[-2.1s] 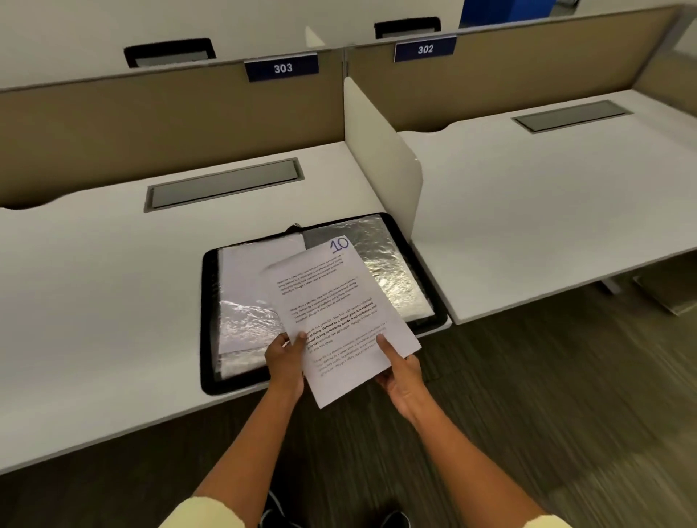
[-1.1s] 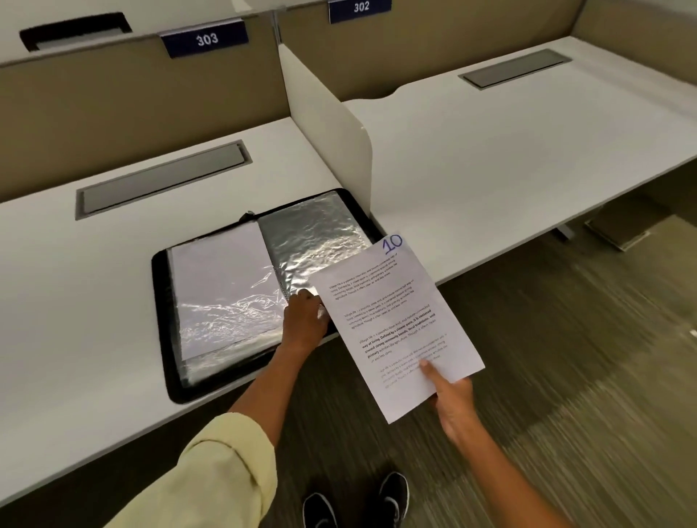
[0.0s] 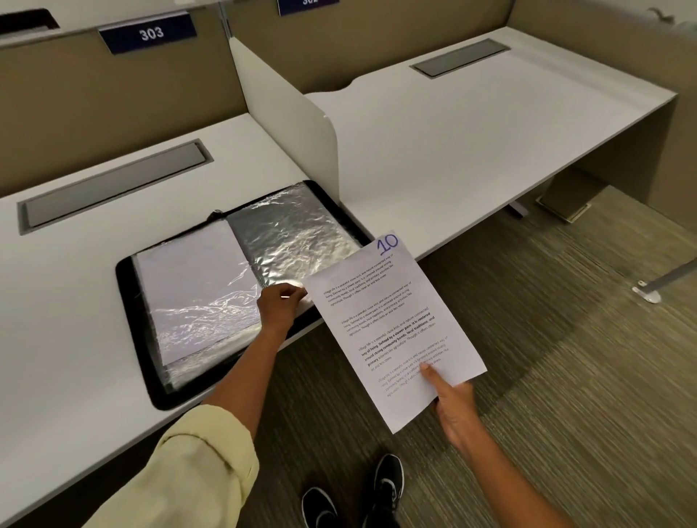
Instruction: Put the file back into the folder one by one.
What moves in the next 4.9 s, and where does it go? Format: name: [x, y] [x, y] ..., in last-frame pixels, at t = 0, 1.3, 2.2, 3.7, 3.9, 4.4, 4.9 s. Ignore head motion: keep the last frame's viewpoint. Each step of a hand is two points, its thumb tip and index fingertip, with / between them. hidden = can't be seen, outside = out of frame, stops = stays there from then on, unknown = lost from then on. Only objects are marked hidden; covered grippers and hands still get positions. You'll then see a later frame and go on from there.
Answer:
white printed sheet marked 10: [394, 327] [367, 353] [351, 349] [346, 346] [350, 342] [356, 337] [359, 335]
left hand: [304, 295]/[305, 295] [308, 296]/[309, 296] [302, 303]/[308, 299] [309, 264]/[311, 265] [314, 268]/[315, 269] [327, 283]/[325, 280] [320, 299]/[318, 296]
right hand: [419, 370]/[433, 349] [393, 394]/[411, 375] [442, 332]/[397, 341] [355, 316]/[338, 284] [355, 293]/[350, 281] [357, 274]/[368, 283] [385, 295]/[400, 298]

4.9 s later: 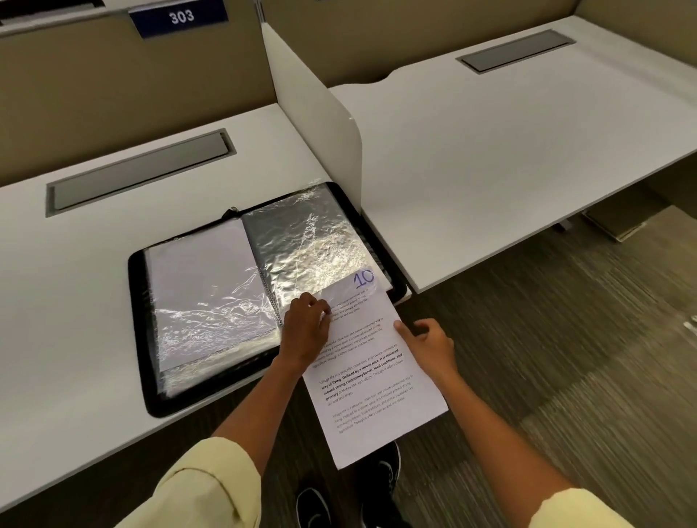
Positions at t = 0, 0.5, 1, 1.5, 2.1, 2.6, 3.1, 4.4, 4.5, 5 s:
white printed sheet marked 10: [365, 361] [358, 362] [359, 367] [334, 324] [328, 299] [323, 285] [317, 261] [307, 246] stops
left hand: [327, 317]/[326, 313] [324, 317]/[324, 317] [325, 317]/[325, 319] [321, 316]/[324, 319] [325, 312]/[328, 311] [290, 321]/[276, 296] [289, 320]/[270, 295] [242, 313]/[220, 301] [206, 328]/[185, 322] [175, 358]/[144, 367]
right hand: [397, 322]/[414, 323] [410, 391]/[424, 390] [388, 418]/[395, 408] [364, 366]/[372, 361] [358, 350]/[360, 343] [352, 337]/[354, 336] [347, 312]/[349, 309] [378, 289]/[383, 285] [386, 282]/[392, 272] [366, 266]/[388, 255]

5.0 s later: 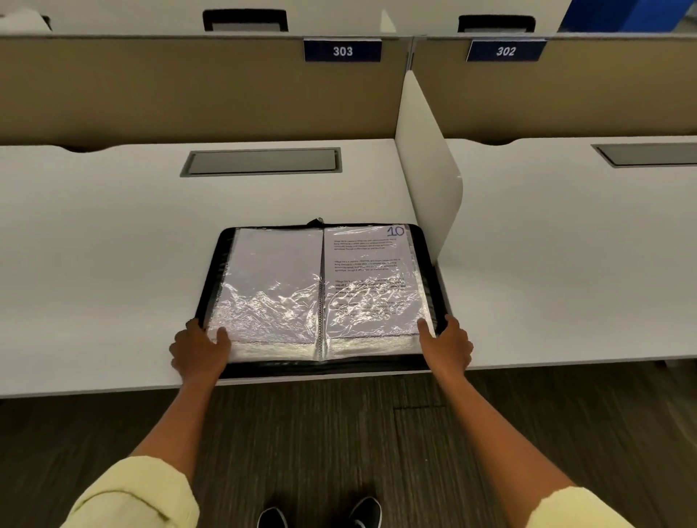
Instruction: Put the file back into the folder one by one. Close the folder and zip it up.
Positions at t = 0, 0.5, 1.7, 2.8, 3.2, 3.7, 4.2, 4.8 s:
white printed sheet marked 10: [372, 278] [363, 278] [189, 249] [166, 234] [166, 234] [166, 234] [166, 234] hidden
black zip folder with plastic sleeves: [322, 294] [314, 300] [165, 275] [145, 262] [134, 254] [117, 242] [167, 250] [187, 253]
left hand: [222, 331]/[197, 327] [174, 329]/[183, 351] outside outside outside outside/[12, 192] [84, 212]/[122, 228] [134, 262]/[163, 241]
right hand: [421, 320]/[447, 318] [434, 318]/[441, 321] [259, 281]/[269, 282] [227, 268]/[237, 265] [226, 261]/[240, 262] [209, 249]/[222, 265] [210, 239]/[224, 252] [219, 240]/[223, 252]

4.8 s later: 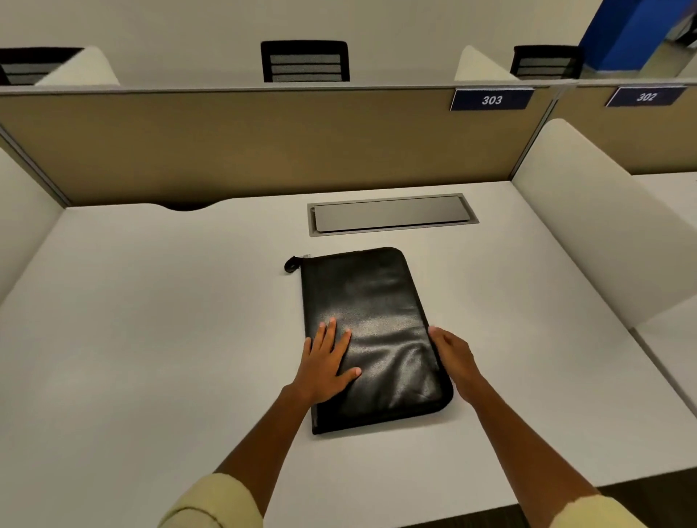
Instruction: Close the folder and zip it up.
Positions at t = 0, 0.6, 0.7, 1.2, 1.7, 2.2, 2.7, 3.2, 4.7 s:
black zip folder with plastic sleeves: [370, 335] [368, 333] [367, 333] [366, 332] [365, 330] [365, 331] [364, 337] [363, 335] [364, 262]
left hand: [362, 367]/[347, 325] [336, 331]/[320, 310] [321, 322]/[306, 304] [294, 287]/[282, 269] [294, 265]/[291, 260] [291, 265]/[288, 265] [289, 266]/[286, 265] [315, 252]/[310, 241] [262, 259]/[264, 257]
right hand: [430, 326]/[423, 336] [407, 307]/[414, 295] [400, 295]/[403, 284] [339, 255]/[332, 248] [311, 258]/[302, 253] [326, 257]/[321, 258] [392, 252]/[387, 253] [397, 255]/[396, 255] [265, 215]/[261, 219]

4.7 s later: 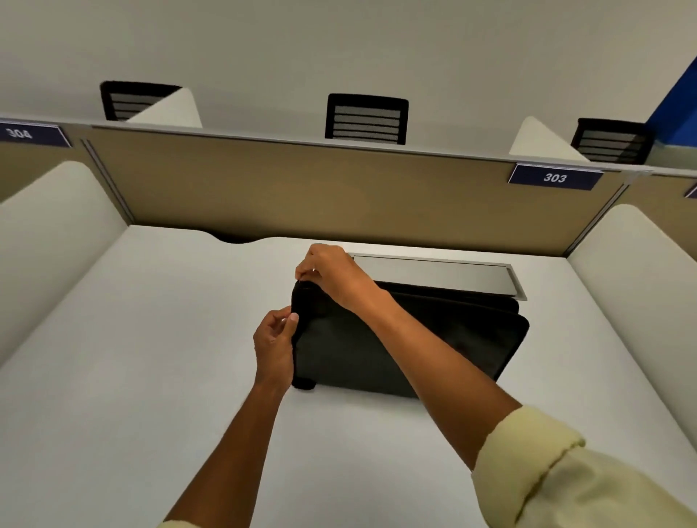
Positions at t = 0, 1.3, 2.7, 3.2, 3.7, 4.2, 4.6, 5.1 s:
black zip folder with plastic sleeves: [401, 340] [383, 370] [402, 358] [445, 326] [429, 317] [386, 324] [363, 322] [367, 319]
left hand: [296, 315]/[297, 312] [273, 323]/[281, 315] [455, 332]/[446, 315] [455, 276]/[450, 273] [376, 268]/[364, 265] [317, 263]/[313, 247] [291, 269]/[286, 256] [290, 273]/[287, 263]
right hand: [307, 274]/[302, 277] [307, 300]/[306, 293] [531, 319]/[545, 318] [557, 233]/[571, 238] [409, 188]/[430, 186] [341, 210]/[368, 198] [424, 214]/[451, 207] [480, 213]/[491, 206]

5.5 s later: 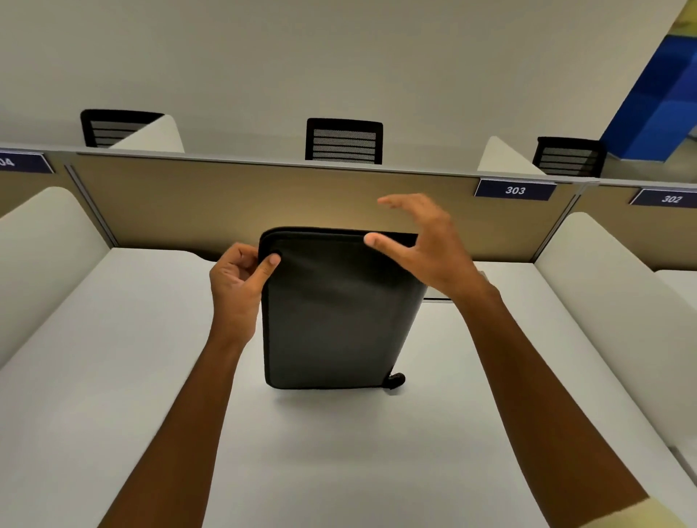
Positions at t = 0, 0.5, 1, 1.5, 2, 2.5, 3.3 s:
black zip folder with plastic sleeves: [338, 309] [338, 320] [349, 328] [350, 331] [344, 363] [344, 384] [348, 385]
left hand: [277, 255]/[271, 258] [359, 239]/[358, 230] [335, 363]/[314, 364] [320, 373]/[321, 364] [294, 405]/[292, 386] [292, 424]/[280, 408] [319, 468]/[286, 406]
right hand: [368, 239]/[379, 205] [365, 266]/[362, 255] [400, 293]/[400, 289] [401, 347]/[403, 343] [384, 430]/[391, 419] [377, 457]/[394, 443] [370, 477]/[403, 420]

